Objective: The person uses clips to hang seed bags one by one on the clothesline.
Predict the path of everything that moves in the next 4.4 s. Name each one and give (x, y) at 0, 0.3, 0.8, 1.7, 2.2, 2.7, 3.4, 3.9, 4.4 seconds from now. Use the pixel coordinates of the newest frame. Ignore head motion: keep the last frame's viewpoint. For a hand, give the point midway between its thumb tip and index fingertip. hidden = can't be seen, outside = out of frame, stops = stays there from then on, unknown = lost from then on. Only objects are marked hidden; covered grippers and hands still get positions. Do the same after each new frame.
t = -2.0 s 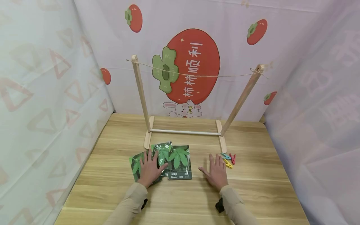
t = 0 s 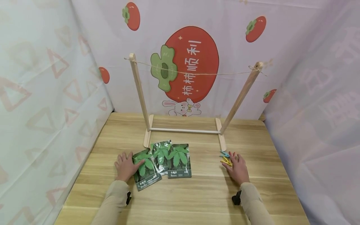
green seed packet: (146, 170) (145, 170) (144, 169) (139, 169) (137, 169) (135, 169) (132, 169) (129, 167) (131, 160)
yellow clothespin: (227, 161) (227, 161) (227, 161) (227, 161) (228, 161) (228, 162) (229, 159) (228, 155) (226, 152)
left hand: (136, 157) (135, 159) (135, 160) (132, 158) (133, 161) (126, 159) (123, 160) (119, 158) (119, 151)
right hand: (227, 160) (227, 162) (226, 162) (225, 162) (225, 161) (226, 163) (227, 159) (226, 156) (226, 152)

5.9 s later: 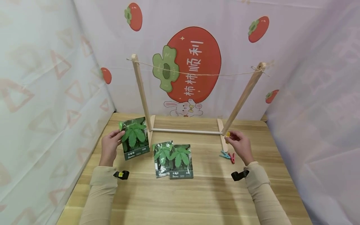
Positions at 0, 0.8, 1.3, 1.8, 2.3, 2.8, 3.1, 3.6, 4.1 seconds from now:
green seed packet: (134, 138) (136, 131) (139, 126) (141, 120) (143, 115) (145, 108) (147, 105) (150, 101) (155, 99)
yellow clothespin: (228, 134) (228, 122) (227, 116) (224, 109) (219, 98) (210, 87) (204, 81) (191, 71) (179, 64)
left hand: (122, 130) (122, 122) (125, 117) (126, 111) (129, 106) (130, 98) (133, 94) (136, 89) (140, 87)
right hand: (228, 136) (229, 122) (228, 114) (226, 106) (222, 95) (212, 84) (206, 78) (194, 67) (181, 60)

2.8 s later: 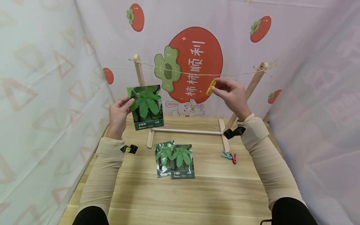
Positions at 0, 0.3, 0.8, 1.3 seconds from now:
green seed packet: (147, 108) (149, 105) (152, 101) (156, 99)
yellow clothespin: (211, 88) (206, 82) (193, 71) (180, 64)
left hand: (132, 98) (134, 94) (137, 90) (141, 87)
right hand: (214, 84) (208, 78) (195, 68) (182, 60)

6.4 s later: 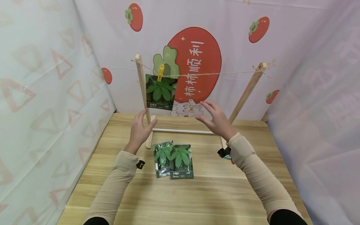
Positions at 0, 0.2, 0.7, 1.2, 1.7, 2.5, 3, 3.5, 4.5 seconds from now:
left hand: (151, 114) (152, 116) (153, 124) (155, 128) (156, 132) (157, 138) (159, 142) (159, 145) (156, 148)
right hand: (198, 110) (200, 114) (204, 122) (206, 129) (209, 134) (216, 140) (221, 146) (225, 149) (235, 157)

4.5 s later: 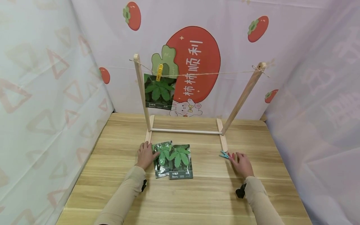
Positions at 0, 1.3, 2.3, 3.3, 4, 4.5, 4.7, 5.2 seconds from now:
green seed packet: (162, 160) (161, 164) (159, 161) (154, 154) (154, 149) (154, 145) (154, 143) (151, 140)
red clothespin: (232, 157) (233, 156) (234, 154) (236, 150) (237, 143) (237, 136) (237, 133) (237, 126)
left hand: (155, 149) (153, 150) (152, 146) (145, 139) (144, 134) (142, 130) (142, 129) (139, 125)
right hand: (234, 157) (234, 156) (232, 156) (233, 150) (234, 142) (234, 135) (234, 132) (235, 125)

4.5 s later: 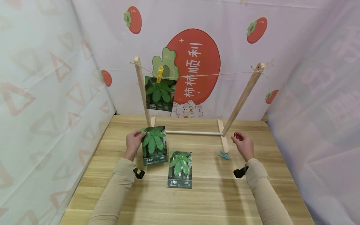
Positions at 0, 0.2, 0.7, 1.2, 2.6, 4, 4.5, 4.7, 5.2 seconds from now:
green seed packet: (155, 146) (155, 144) (152, 141) (152, 138) (155, 127) (174, 117) (182, 114) (186, 114) (192, 111)
red clothespin: (237, 136) (237, 133) (238, 127) (235, 119) (229, 98) (215, 75) (210, 72) (207, 70) (199, 72)
left hand: (143, 131) (143, 130) (140, 127) (138, 124) (141, 112) (161, 103) (169, 98) (173, 98) (181, 95)
right hand: (234, 136) (234, 133) (235, 126) (233, 119) (230, 95) (218, 71) (212, 67) (210, 64) (199, 64)

